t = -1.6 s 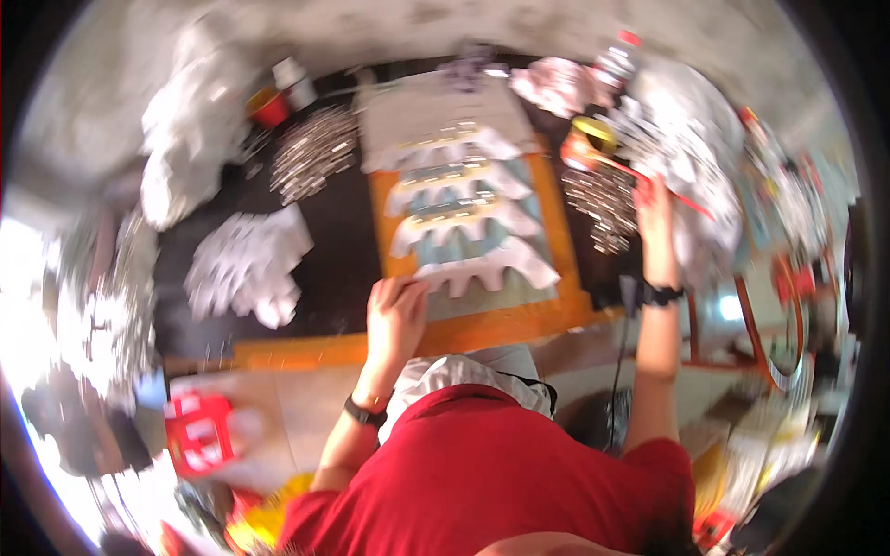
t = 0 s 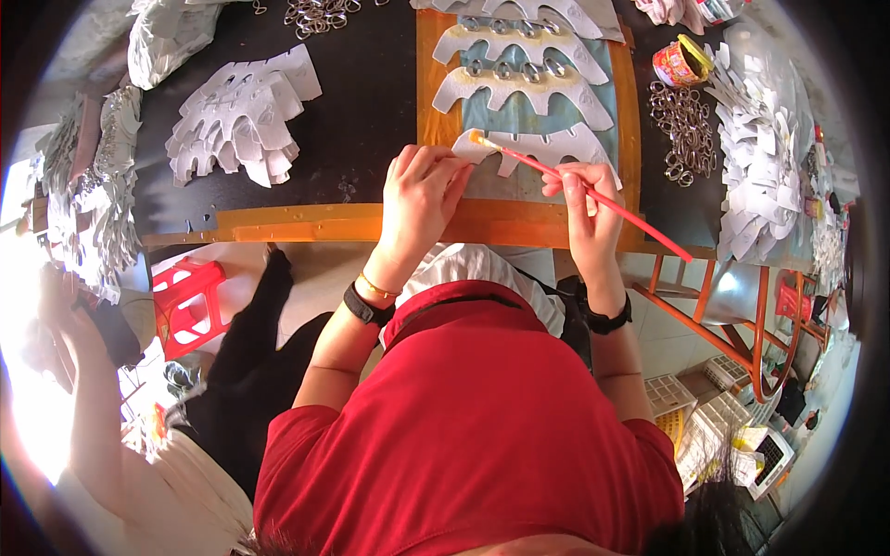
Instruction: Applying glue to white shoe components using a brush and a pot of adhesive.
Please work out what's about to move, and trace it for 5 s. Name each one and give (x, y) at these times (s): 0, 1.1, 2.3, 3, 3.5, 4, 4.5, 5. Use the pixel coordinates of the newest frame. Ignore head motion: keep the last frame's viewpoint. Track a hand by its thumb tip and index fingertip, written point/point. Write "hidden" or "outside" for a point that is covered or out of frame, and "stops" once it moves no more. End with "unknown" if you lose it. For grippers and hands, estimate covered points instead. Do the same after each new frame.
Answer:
red-handled glue brush: (584, 190) (595, 186) (583, 224) (566, 234) (574, 240) (564, 233) (560, 226) (558, 224)
right hand: (569, 174)/(564, 172) (576, 172)/(570, 171) (566, 209)/(564, 200) (549, 214)/(549, 205) (557, 221)/(557, 213) (541, 214)/(539, 206) (541, 209)/(538, 202) (537, 205)/(534, 198)

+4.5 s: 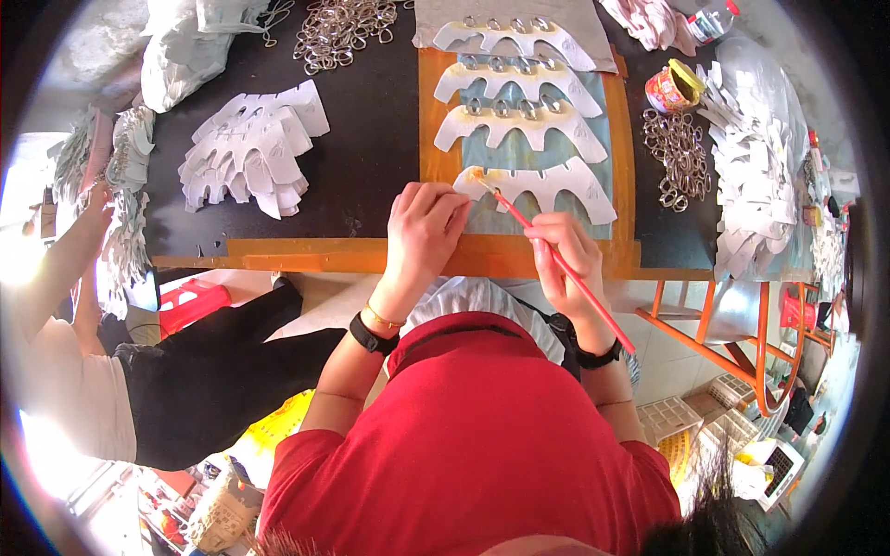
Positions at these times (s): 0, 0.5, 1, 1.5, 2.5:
right hand: (538, 240)/(535, 234) (533, 237)/(531, 230) (535, 241)/(534, 236) (538, 246)/(536, 237) (543, 258)/(542, 248)

